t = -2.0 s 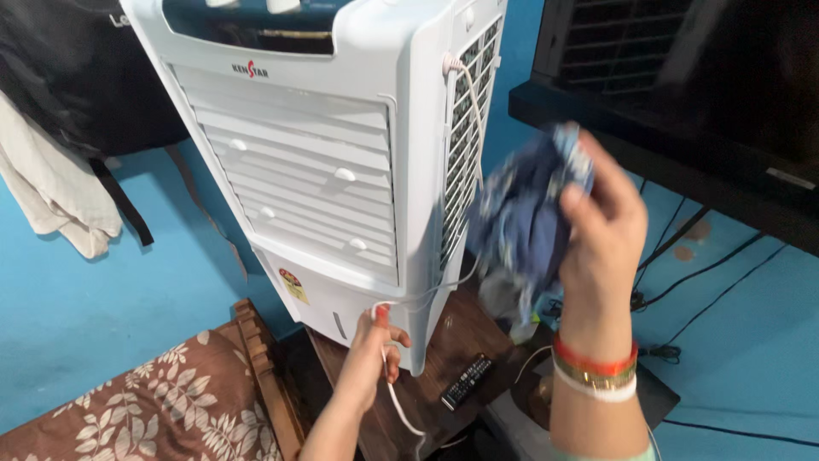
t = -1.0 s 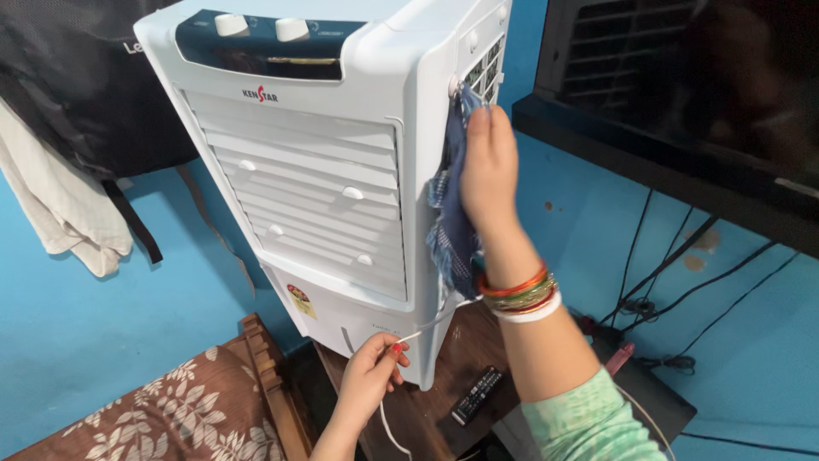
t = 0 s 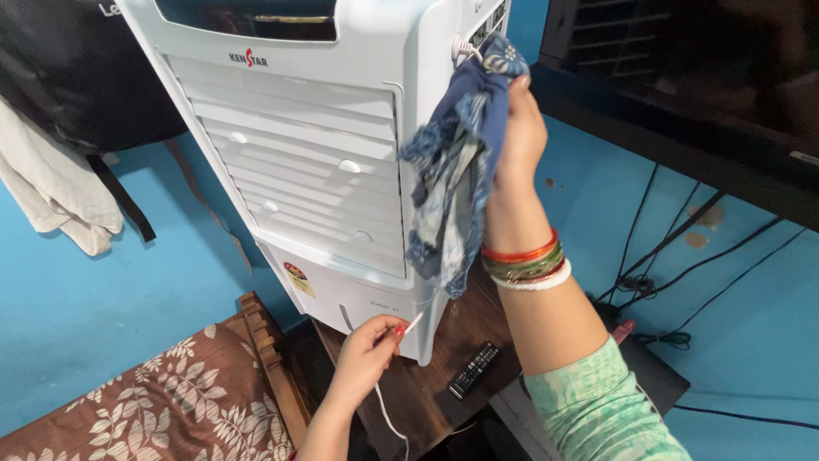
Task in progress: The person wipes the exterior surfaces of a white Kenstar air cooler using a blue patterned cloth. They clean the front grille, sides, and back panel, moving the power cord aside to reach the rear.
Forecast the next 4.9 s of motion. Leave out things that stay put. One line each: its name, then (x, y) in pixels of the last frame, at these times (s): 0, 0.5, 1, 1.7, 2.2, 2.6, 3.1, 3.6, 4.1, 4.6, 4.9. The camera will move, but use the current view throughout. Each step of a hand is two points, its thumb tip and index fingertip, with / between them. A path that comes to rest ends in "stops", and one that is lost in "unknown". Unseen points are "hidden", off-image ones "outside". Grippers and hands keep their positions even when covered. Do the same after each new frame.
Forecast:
blue patterned cloth: (458, 160) (456, 271) (450, 274) (433, 399) (407, 405) (440, 409) (430, 409) (418, 397) (403, 403) (436, 430) (419, 387)
white power cord with plug: (407, 329) (395, 313) (422, 315) (452, 261) (327, 242) (261, 294) (259, 227) (256, 215) (223, 249) (240, 251) (210, 249)
left hand: (398, 334)/(408, 329) (393, 309)/(403, 305) (418, 312)/(426, 314) (458, 268)/(476, 279) (331, 258)/(360, 290) (436, 331)/(454, 331) (338, 285)/(368, 317) (345, 275)/(369, 312) (264, 276)/(307, 301) (382, 319)/(403, 348) (284, 286)/(314, 321)
right hand: (527, 72)/(485, 68) (467, 224)/(464, 226) (469, 226)/(458, 218) (442, 352)/(437, 346) (425, 375)/(423, 367) (445, 343)/(440, 328) (432, 365)/(430, 359) (420, 361)/(418, 354) (416, 367)/(414, 363) (427, 358)/(422, 353) (430, 362)/(430, 353)

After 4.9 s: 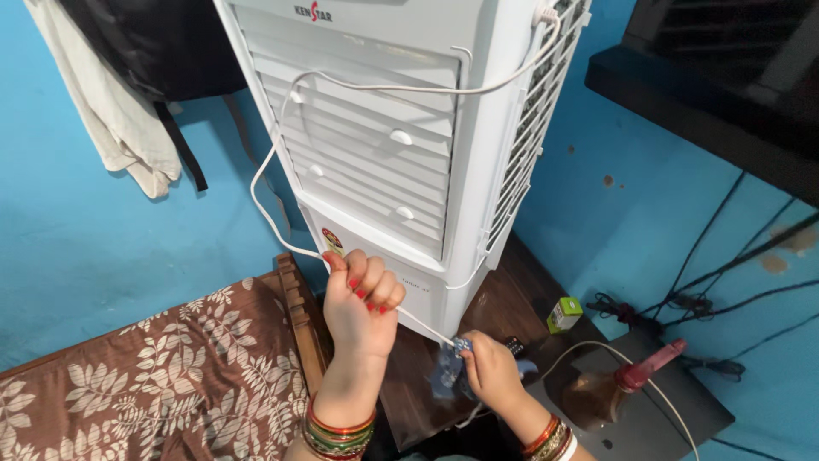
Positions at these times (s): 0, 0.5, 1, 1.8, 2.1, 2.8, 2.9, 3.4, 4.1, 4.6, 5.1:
blue patterned cloth: (449, 368) (436, 370) (454, 399) (447, 368) (473, 375) (467, 325) (470, 329) (481, 370) (478, 372) (476, 392) (503, 361)
white power cord with plug: (262, 205) (320, 229) (362, 246) (409, 283) (401, 280) (433, 283) (436, 280) (413, 341) (397, 321) (393, 334) (378, 333)
left hand: (330, 249)/(356, 287) (370, 270)/(389, 307) (407, 290)/(424, 328) (351, 274)/(373, 306) (334, 275)/(354, 302) (385, 280)/(400, 313) (385, 283)/(398, 315) (460, 316)/(476, 308) (394, 294)/(427, 275) (453, 332)/(464, 323) (422, 318)/(427, 311)
right hand: (463, 345)/(464, 337) (453, 346)/(453, 338) (452, 349)/(453, 344) (458, 349)/(462, 337) (471, 348)/(473, 341) (460, 350)/(466, 334) (464, 349)/(470, 337) (500, 323)/(495, 318) (475, 347)/(477, 304) (462, 367)/(463, 350) (562, 318)/(518, 312)

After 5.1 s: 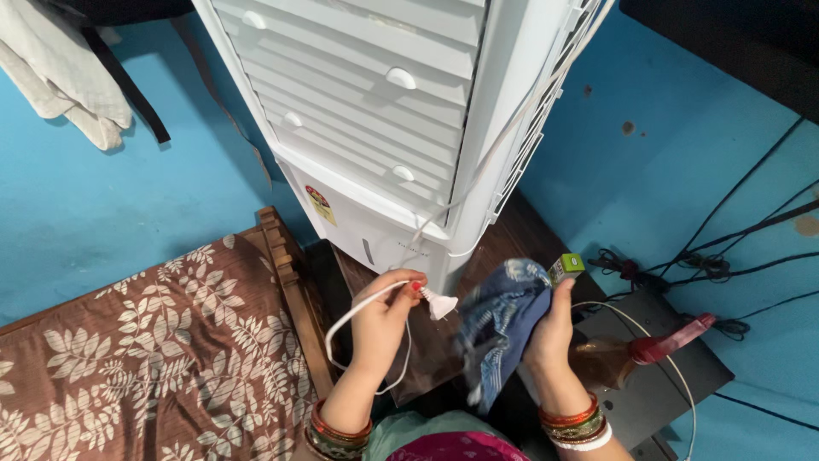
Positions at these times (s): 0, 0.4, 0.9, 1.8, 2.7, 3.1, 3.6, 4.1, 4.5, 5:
blue patterned cloth: (502, 327) (432, 360) (477, 262) (357, 226) (447, 294) (419, 224) (430, 254) (475, 119) (452, 261) (507, 280)
white power cord with plug: (365, 305) (378, 316) (343, 316) (381, 350) (386, 349) (401, 345) (403, 343) (411, 332) (414, 327) (427, 328)
left hand: (414, 287)/(419, 278) (428, 300)/(432, 295) (381, 294)/(387, 284) (313, 292)/(323, 280) (329, 260)/(339, 250) (382, 264)/(387, 261) (365, 265)/(376, 256) (388, 233)/(384, 204) (404, 255)/(390, 200) (417, 245)/(391, 198)
right hand: (567, 281)/(518, 274) (438, 318)/(440, 296) (509, 272)/(506, 248) (344, 236)/(339, 222) (463, 329)/(462, 318) (423, 248)/(414, 223) (418, 271)/(410, 247) (439, 154)/(431, 122) (421, 258)/(422, 221) (546, 256)/(553, 236)

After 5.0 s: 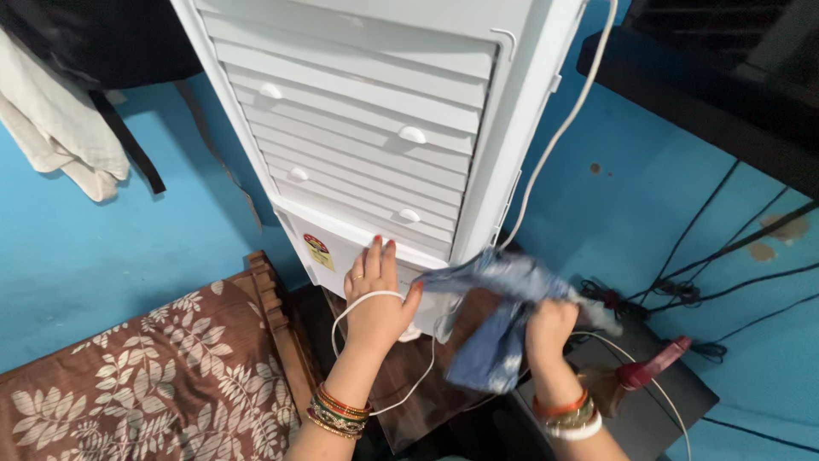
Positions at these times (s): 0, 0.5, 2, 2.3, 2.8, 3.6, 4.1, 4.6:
blue patterned cloth: (502, 314) (521, 252) (438, 295) (469, 257) (402, 269) (492, 341) (481, 378) (502, 368)
white power cord with plug: (429, 365) (445, 365) (360, 352) (385, 359) (371, 378) (304, 305) (372, 357) (372, 357)
white Kenstar air cooler: (384, 154) (399, 155) (401, 162) (396, 162) (404, 167) (420, 182) stops
left hand: (416, 283)/(390, 239) (428, 289)/(413, 240) (356, 265)/(332, 233) (358, 266)/(330, 236) (374, 278)/(347, 244) (217, 349)/(205, 382) (381, 410)/(395, 395) (487, 348)/(491, 336)
right hand: (537, 290)/(542, 270) (503, 240)/(504, 217) (434, 286)/(452, 275) (500, 222)/(496, 211) (397, 264)/(401, 240) (486, 314)/(472, 313) (489, 339)/(458, 347) (537, 371)/(519, 352)

